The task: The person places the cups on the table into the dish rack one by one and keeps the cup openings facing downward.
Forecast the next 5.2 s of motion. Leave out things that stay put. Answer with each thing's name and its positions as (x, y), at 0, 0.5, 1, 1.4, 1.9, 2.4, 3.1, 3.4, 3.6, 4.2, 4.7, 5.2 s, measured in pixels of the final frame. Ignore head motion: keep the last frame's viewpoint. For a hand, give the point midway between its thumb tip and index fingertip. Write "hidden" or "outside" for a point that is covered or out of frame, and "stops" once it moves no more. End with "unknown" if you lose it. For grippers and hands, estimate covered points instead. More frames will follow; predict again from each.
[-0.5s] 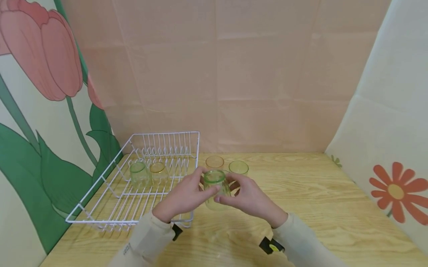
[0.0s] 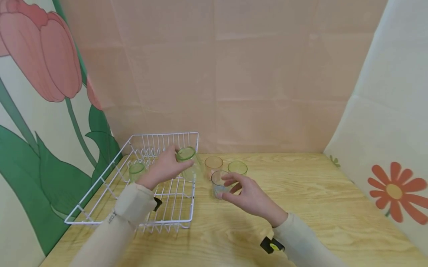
green glass cup: (187, 162) (178, 161) (179, 169) (179, 172) stops
left hand: (198, 160) (187, 157) (189, 171) (187, 171) (187, 173) (185, 173) (182, 172) (178, 173) (175, 176) (180, 179) (178, 189) (183, 201)
right hand: (230, 187) (233, 188) (232, 189) (232, 189) (232, 191) (231, 194) (231, 194) (231, 195) (230, 197) (237, 192) (243, 188) (241, 183)

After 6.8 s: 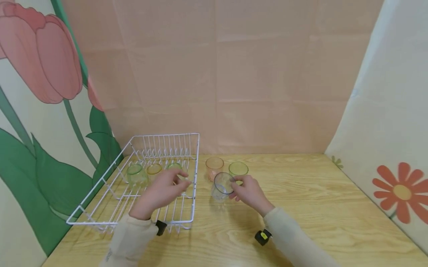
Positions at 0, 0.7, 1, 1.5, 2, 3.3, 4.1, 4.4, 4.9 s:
blue-gray glass cup: (223, 187) (219, 186) (218, 186) (215, 187) (218, 189) (215, 189) stops
left hand: (201, 179) (214, 177) (218, 179) (218, 181) (220, 183) (220, 183) (217, 188) (218, 190) (219, 184)
right hand: (242, 182) (240, 181) (238, 181) (235, 182) (235, 176) (232, 178) (230, 182) (228, 186) (226, 187)

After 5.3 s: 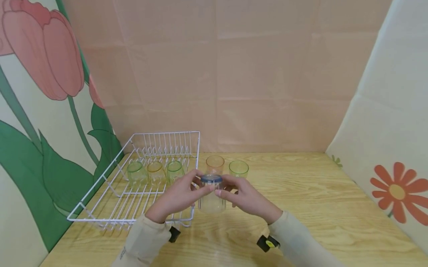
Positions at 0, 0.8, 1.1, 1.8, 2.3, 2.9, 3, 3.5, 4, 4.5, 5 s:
blue-gray glass cup: (212, 191) (212, 190) (212, 191) (208, 191) (179, 179) (142, 174) (139, 177) (131, 186) (129, 189) stops
left hand: (221, 183) (223, 183) (224, 186) (220, 186) (190, 172) (154, 171) (149, 174) (139, 179) (136, 188) stops
right hand: (225, 183) (223, 196) (224, 197) (223, 199) (226, 199) (227, 200) (228, 200) (228, 200) stops

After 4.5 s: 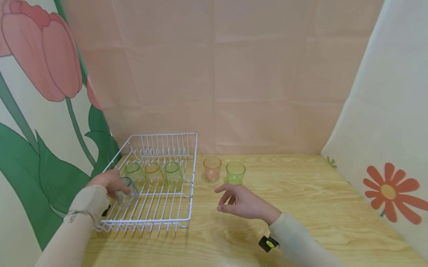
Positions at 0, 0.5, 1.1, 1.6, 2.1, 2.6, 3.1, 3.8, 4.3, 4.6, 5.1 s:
green glass cup: (235, 174) (235, 174) (235, 174) (235, 174) (235, 174) (235, 174) (236, 175) (235, 177) (228, 179) (225, 180) (218, 184)
left hand: (134, 187) (135, 187) (147, 174) (179, 187) (187, 192) (187, 196) (191, 198) (195, 194) (203, 191) (207, 190) (212, 183)
right hand: (226, 201) (229, 199) (238, 187) (251, 169) (254, 168) (254, 170) (256, 173) (255, 174) (247, 175) (244, 177) (238, 181)

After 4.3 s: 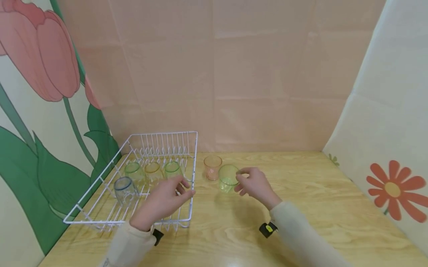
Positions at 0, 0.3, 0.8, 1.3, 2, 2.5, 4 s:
green glass cup: (229, 179) (225, 179) (219, 184) (215, 187) stops
left hand: (203, 191) (208, 190) (213, 182) (216, 180) (218, 180) (220, 182) (218, 178)
right hand: (248, 174) (245, 176) (239, 181) (234, 183) (233, 176) (237, 176) (234, 181)

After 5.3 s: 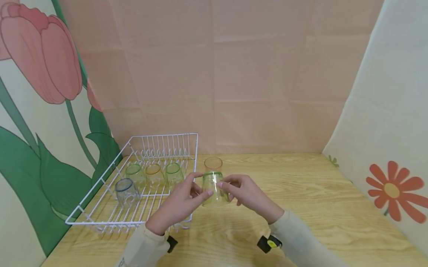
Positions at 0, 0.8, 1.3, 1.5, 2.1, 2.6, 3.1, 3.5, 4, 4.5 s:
green glass cup: (214, 189) (213, 192) (211, 193) (211, 193) (212, 193) (212, 195) (213, 193) (208, 191) (174, 174) (153, 179)
left hand: (220, 182) (220, 180) (221, 184) (221, 185) (223, 185) (224, 188) (224, 187) (219, 183) (183, 168) (162, 175)
right hand: (229, 183) (228, 187) (226, 190) (225, 190) (224, 196) (224, 199) (226, 197) (227, 196) (231, 194) (231, 194)

